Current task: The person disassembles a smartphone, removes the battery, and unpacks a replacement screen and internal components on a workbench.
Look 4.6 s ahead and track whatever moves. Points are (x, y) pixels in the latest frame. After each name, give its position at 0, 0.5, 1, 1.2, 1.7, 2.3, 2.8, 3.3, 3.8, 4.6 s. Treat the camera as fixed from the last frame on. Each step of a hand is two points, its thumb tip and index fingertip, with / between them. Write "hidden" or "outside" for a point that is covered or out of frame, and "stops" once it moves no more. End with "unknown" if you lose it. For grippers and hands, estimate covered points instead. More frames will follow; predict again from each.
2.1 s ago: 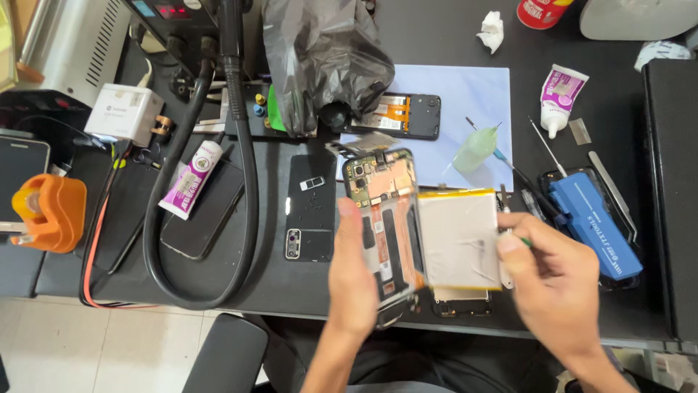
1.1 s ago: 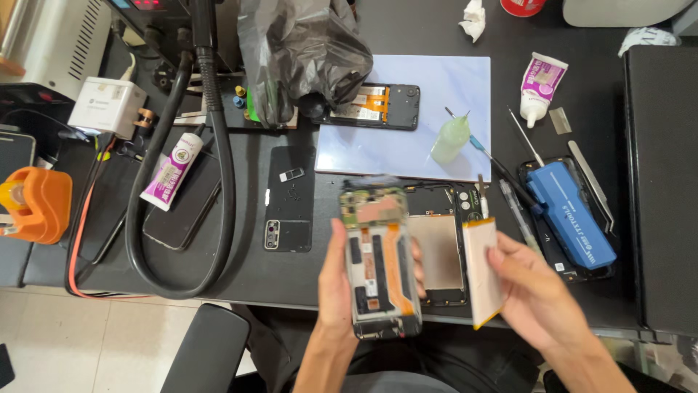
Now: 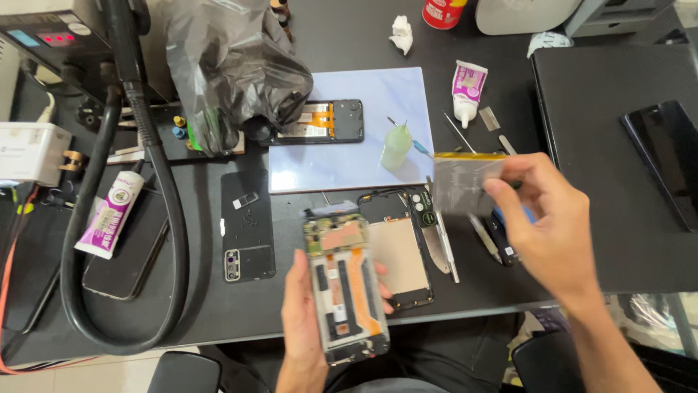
opened smartphone chassis: (346, 288) (287, 286) (254, 313) (265, 312) (268, 310) (274, 305) (262, 302) (274, 289) (261, 287) (260, 293)
white phone battery with yellow edges: (469, 183) (408, 279) (303, 278) (301, 279) (301, 277) (299, 281) (308, 268) (315, 264) (312, 265) (309, 278)
left hand: (297, 255)/(362, 245) (239, 257)/(299, 242) (199, 292)/(259, 267) (211, 290)/(269, 266) (214, 289)/(270, 264) (226, 283)/(283, 265) (221, 279)/(279, 266) (241, 264)/(277, 255) (221, 268)/(279, 260) (219, 276)/(271, 265)
right hand: (492, 184)/(495, 175) (430, 271)/(421, 242) (319, 290)/(318, 245) (318, 304)/(315, 257) (323, 291)/(325, 259) (316, 317)/(312, 274) (322, 337)/(303, 286) (325, 336)/(314, 293) (326, 327)/(313, 285) (323, 337)/(283, 274)

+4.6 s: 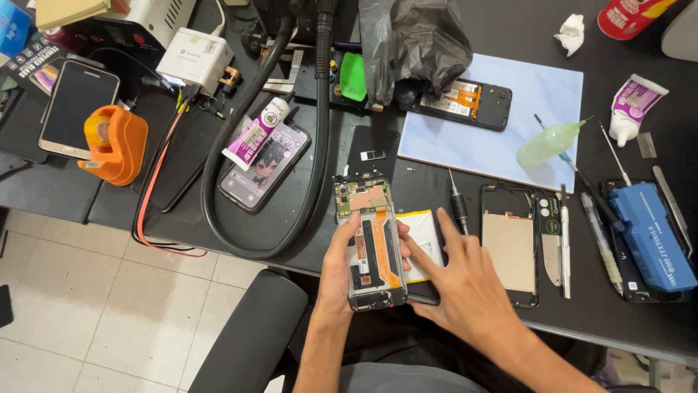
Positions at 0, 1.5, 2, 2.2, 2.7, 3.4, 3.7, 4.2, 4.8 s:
opened smartphone chassis: (371, 243) (458, 230) (492, 204) (492, 202) (513, 215) stops
green plastic pry card: (352, 76) (352, 76) (352, 76) (352, 76) (352, 76) (357, 69) (354, 80) (425, 154) (440, 215)
smartphone with anime wallpaper: (265, 166) (265, 166) (265, 166) (265, 166) (254, 158) (262, 154) (271, 164) (278, 169) (284, 175)
left hand: (351, 214)/(395, 220) (441, 235)/(449, 197) (284, 177)/(280, 153) (250, 177)/(245, 149) (236, 191)/(216, 165) (251, 194)/(199, 159) (273, 197)/(211, 158) (250, 179)/(242, 156) (316, 190)/(308, 165)
right hand: (415, 306)/(401, 233) (458, 289)/(502, 202) (477, 243)/(516, 189) (477, 242)/(511, 186) (358, 151)/(363, 119) (343, 96)/(339, 65) (349, 92)/(339, 72) (425, 154)/(427, 138) (438, 218)/(432, 202)

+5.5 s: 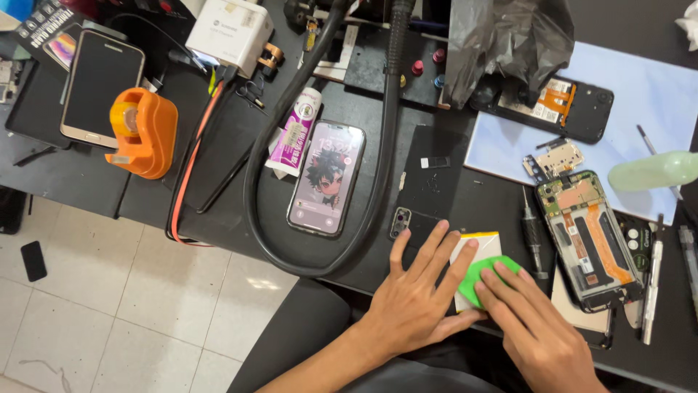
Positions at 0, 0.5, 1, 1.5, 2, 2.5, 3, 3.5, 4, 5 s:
white phone battery with yellow edges: (478, 267) (478, 270) (477, 276) (480, 273) (481, 274) (480, 277) (477, 280) (482, 313) (477, 301) (480, 293)
green plastic pry card: (487, 279) (487, 273) (489, 270) (483, 280) (483, 287) (481, 265) (490, 323) (562, 333) (538, 330) (487, 299)
left hand: (480, 318)/(470, 244) (480, 317)/(463, 243) (482, 321)/(465, 244) (477, 321)/(465, 243) (480, 323)/(465, 245) (480, 327)/(461, 248) (479, 336)/(470, 259) (493, 384)/(487, 297) (479, 351)/(469, 299) (478, 338)/(442, 285)
right hand: (507, 311)/(483, 281) (512, 314)/(487, 276) (515, 309)/(489, 269) (493, 320)/(482, 287) (493, 331)/(482, 294) (487, 310)/(476, 273) (539, 348)/(513, 321) (597, 350)/(594, 334) (573, 354)/(561, 333) (498, 342)/(491, 306)

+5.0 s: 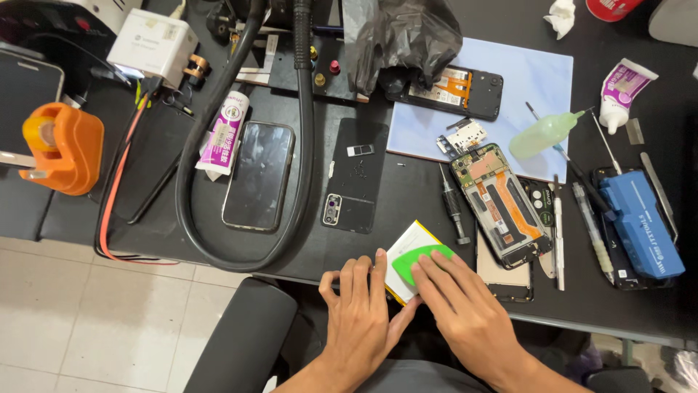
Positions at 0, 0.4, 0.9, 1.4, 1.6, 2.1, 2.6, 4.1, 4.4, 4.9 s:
white phone battery with yellow edges: (416, 261) (417, 265) (414, 265) (413, 266) (415, 266) (433, 270) (441, 245) (628, 237) (604, 229) (604, 229)
green plastic pry card: (420, 263) (433, 275) (429, 251) (413, 270) (414, 255) (570, 250) (625, 268) hidden (602, 273) (602, 273)
black plastic bag: (402, 42) (402, 42) (402, 42) (402, 42) (402, 42) (402, 42) (402, 42) (402, 42) (404, 2) outside
left hand: (415, 301)/(377, 254) (418, 305)/(380, 258) (416, 303)/(379, 257) (411, 306)/(370, 244) (414, 301)/(374, 243) (418, 306)/(398, 259) (388, 248)/(386, 248) (426, 152)/(425, 140) (389, 97)/(374, 67) (385, 89)/(364, 51)
right hand: (431, 299)/(420, 265) (438, 304)/(429, 270) (443, 287)/(430, 253) (426, 305)/(413, 272) (423, 296)/(415, 259) (570, 267)/(580, 241) (630, 279)/(663, 251) (566, 236)/(586, 222) (436, 143)/(432, 121) (404, 83)/(414, 48)

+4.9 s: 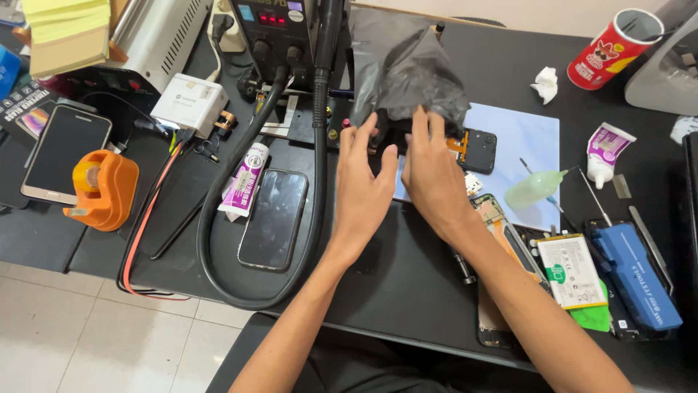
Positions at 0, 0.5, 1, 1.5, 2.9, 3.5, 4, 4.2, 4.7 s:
black plastic bag: (406, 74) (402, 74) (406, 74) (423, 82) (410, 80) (380, 88) (410, 89) (450, 129) (449, 111)
bubble-wrapped replacement screen: hidden hidden (413, 113) (441, 135) (402, 201) (477, 208) (520, 274) (557, 297) (596, 300)
left hand: (392, 148)/(374, 116) (389, 145)/(379, 112) (426, 152)/(389, 103) (409, 161)/(407, 113) (440, 180)/(373, 124) (413, 166)/(377, 120) (405, 164)/(440, 150) (427, 199)/(447, 200) (416, 191)/(466, 185)
right hand: (409, 142)/(416, 114) (404, 122)/(403, 108) (415, 119)/(415, 107) (446, 115)/(454, 97) (409, 296)/(417, 272) (484, 250)/(571, 217) (599, 318)/(627, 275) (641, 343)/(676, 301) (660, 360)/outside

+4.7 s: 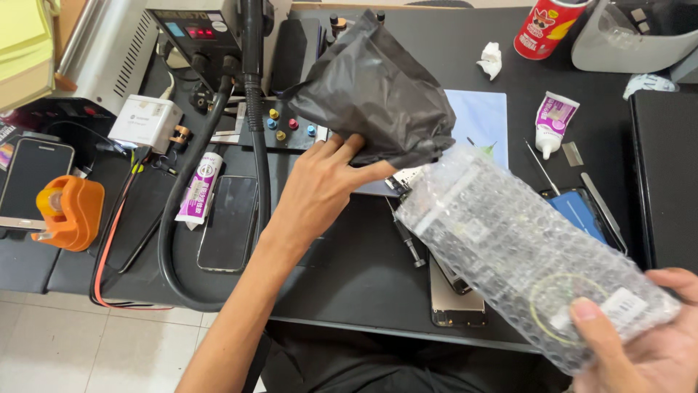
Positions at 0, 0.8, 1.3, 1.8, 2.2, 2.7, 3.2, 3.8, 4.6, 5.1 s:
black plastic bag: (373, 96) (342, 62) (447, 66) (438, 77) stops
bubble-wrapped replacement screen: (529, 257) (542, 321) (510, 339) (503, 310) (458, 299) (385, 281) (384, 296) (389, 305) (380, 305) (380, 307)
small razor blade: (571, 154) (571, 154) (571, 154) (571, 154) (571, 154) (571, 154) (562, 148) (601, 128) (370, 251) (355, 256)
left hand: (347, 176)/(389, 163) (359, 73)/outside (476, 52)/outside (447, 269)/(431, 227) (426, 311)/(463, 271) (378, 272)/(373, 247) (372, 301)/(357, 278) (380, 321)/(352, 306) (341, 260)/(343, 238) (338, 267)/(341, 240)
right hand: (585, 304)/(649, 278) (585, 351)/(614, 304) (569, 382)/(624, 341) (571, 330)/(594, 286) (576, 263)/(545, 258) (553, 165)/(582, 163) (563, 163)/(582, 144) (605, 137)/(613, 137) (384, 272)/(374, 260) (383, 271)/(363, 255)

